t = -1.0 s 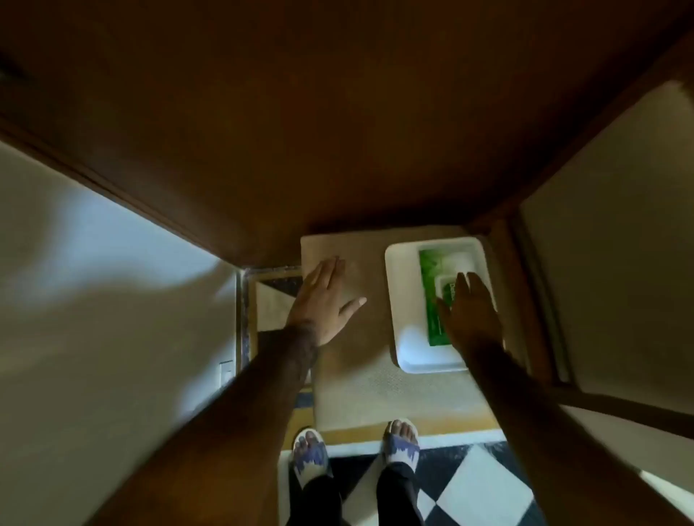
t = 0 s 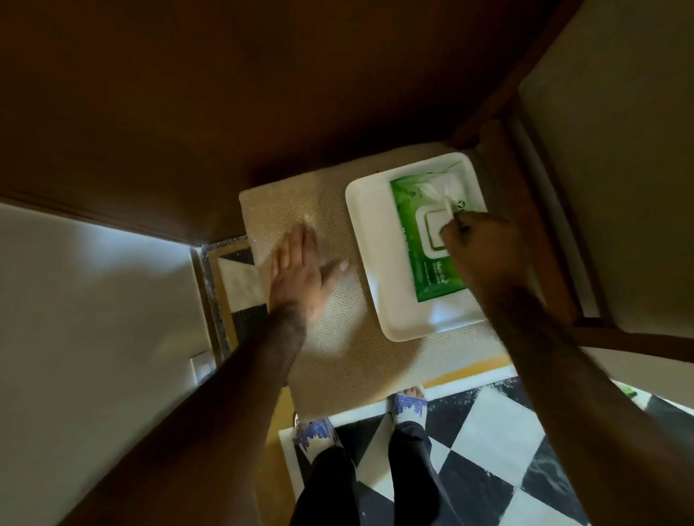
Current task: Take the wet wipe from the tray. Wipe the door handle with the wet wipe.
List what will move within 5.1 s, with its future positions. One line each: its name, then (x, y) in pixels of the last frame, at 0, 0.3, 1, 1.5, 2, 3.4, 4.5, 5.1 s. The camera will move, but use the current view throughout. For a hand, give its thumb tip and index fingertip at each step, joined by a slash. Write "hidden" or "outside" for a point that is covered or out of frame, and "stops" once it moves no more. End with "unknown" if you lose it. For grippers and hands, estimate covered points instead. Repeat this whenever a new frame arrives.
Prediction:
white wet wipe: hidden (445, 227) (445, 227) (373, 243) (260, 244) hidden hidden hidden
flip lid of green wet wipe pack: (447, 222) (477, 217) (473, 213) (441, 232) (456, 260) hidden hidden hidden
left hand: (344, 259)/(306, 225) (429, 233)/(423, 208) (435, 223)/(429, 219) (364, 241)/(355, 237) (253, 244)/(261, 230) unknown
right hand: (454, 218)/(454, 231) (489, 214)/(478, 217) (477, 220)/(473, 213) (432, 263)/(440, 242) (264, 219)/(249, 229) unknown

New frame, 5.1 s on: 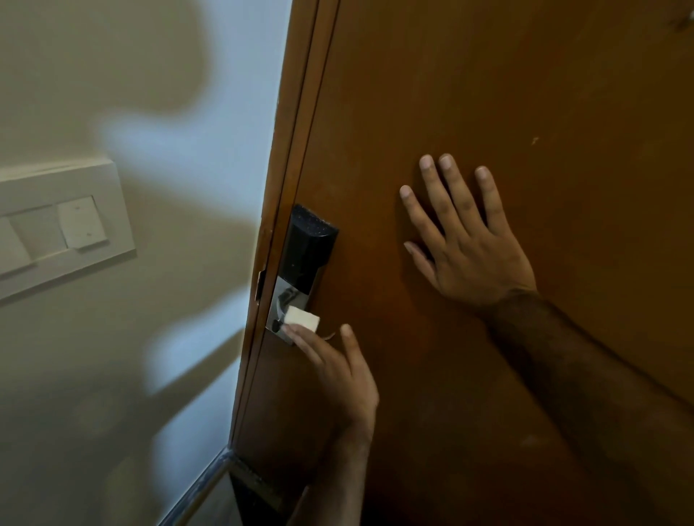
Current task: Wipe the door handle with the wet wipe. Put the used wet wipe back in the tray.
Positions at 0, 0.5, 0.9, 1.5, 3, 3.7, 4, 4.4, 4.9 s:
white wet wipe: (300, 320) (312, 326) (299, 317) (314, 327) (319, 377) (349, 372) (365, 410) (373, 509) outside
left hand: (345, 324)/(291, 316) (360, 339)/(300, 325) (346, 321)/(290, 312) (363, 342)/(302, 325) (317, 383)/(314, 372) (344, 374)/(348, 357) (342, 393)/(365, 392) (372, 502)/(376, 484) outside
right hand: (411, 238)/(413, 176) (412, 236)/(413, 173) (412, 236)/(414, 175) (408, 239)/(413, 176) (410, 240)/(418, 176) (362, 379)/(361, 370) (383, 392)/(372, 384) (379, 512)/(385, 486) outside

